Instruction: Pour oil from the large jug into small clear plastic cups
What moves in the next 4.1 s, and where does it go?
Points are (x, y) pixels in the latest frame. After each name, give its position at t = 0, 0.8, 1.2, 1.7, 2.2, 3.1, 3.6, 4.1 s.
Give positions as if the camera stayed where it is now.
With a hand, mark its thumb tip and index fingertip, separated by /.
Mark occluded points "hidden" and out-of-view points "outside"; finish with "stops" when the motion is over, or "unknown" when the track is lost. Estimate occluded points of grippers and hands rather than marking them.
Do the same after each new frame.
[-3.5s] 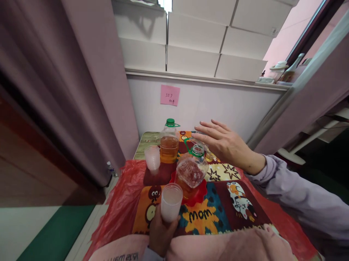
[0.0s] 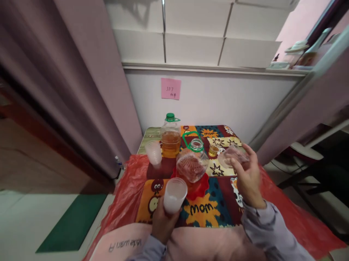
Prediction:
stack of clear plastic cups: (174, 196) (176, 201) (163, 196) (162, 196) (165, 194) stops
small clear plastic cup: (213, 150) (213, 150) (213, 150) (214, 149) (214, 136) (210, 136) stops
left hand: (177, 207)/(169, 198) (176, 212)/(169, 200) (171, 204)/(162, 200) stops
right hand: (228, 158)/(239, 144) (193, 231)/(192, 187) (215, 153)/(223, 148) (208, 148)/(215, 144) (208, 140)/(209, 129) (204, 145)/(202, 129) stops

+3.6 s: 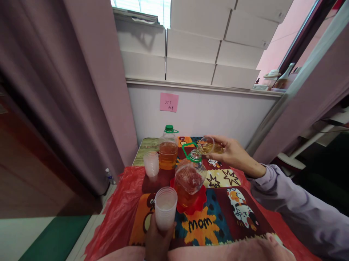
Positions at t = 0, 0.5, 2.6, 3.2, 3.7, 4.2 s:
stack of clear plastic cups: (166, 208) (165, 208) hidden (175, 231) (171, 231) (137, 184)
small clear plastic cup: (209, 146) (209, 146) (194, 148) (190, 214) hidden hidden
right hand: (205, 156)/(202, 140) (204, 155)/(201, 139) (202, 150)/(184, 146) (187, 216)/(194, 184) (207, 242)/(209, 202) (215, 239)/(211, 225)

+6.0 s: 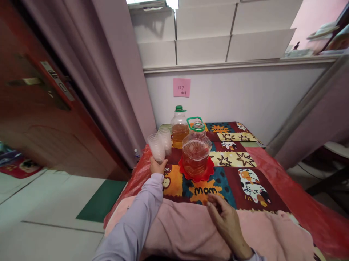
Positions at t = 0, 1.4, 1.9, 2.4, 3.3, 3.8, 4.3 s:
open oil jug with green handle: (196, 151) (196, 149) (183, 154) (158, 173) (157, 168) stops
red scalloped dish: (196, 170) (196, 170) (196, 170) (196, 170) (196, 170) (196, 170) (212, 167)
pink towel: (196, 229) (196, 229) (196, 229) (196, 229) (196, 229) (203, 227) (204, 226)
left hand: (162, 156)/(157, 155) (203, 171)/(182, 148) (199, 173)/(169, 149) (174, 184)/(139, 171) (172, 187)/(146, 175) (192, 181)/(187, 180) (204, 182)/(200, 177)
right hand: (209, 202)/(208, 196) (185, 115)/(196, 119) (150, 103)/(176, 111) (130, 145)/(143, 141) (230, 181)/(232, 178) (286, 224)/(299, 223) (280, 209)/(292, 208)

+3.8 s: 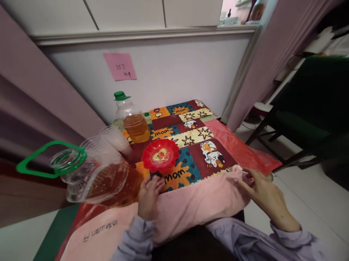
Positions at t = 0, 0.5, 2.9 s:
red scalloped dish: (160, 155) (173, 156) (164, 156)
pink towel: (180, 210) (176, 215) (180, 223)
left hand: (157, 177)/(153, 178) (169, 173)/(165, 170) (162, 173)/(152, 167)
right hand: (235, 179)/(243, 172) (227, 173)/(235, 169) (244, 213)/(256, 225)

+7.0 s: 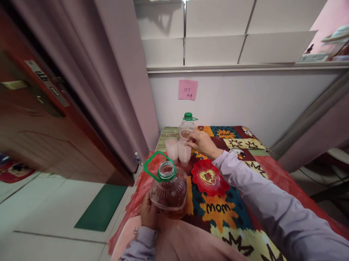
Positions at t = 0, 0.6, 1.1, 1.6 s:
small clear plastic cup: (185, 138) (211, 171) stops
right hand: (187, 142)/(189, 143) (212, 175)/(212, 174) (232, 173)/(233, 173) (229, 175)/(229, 176)

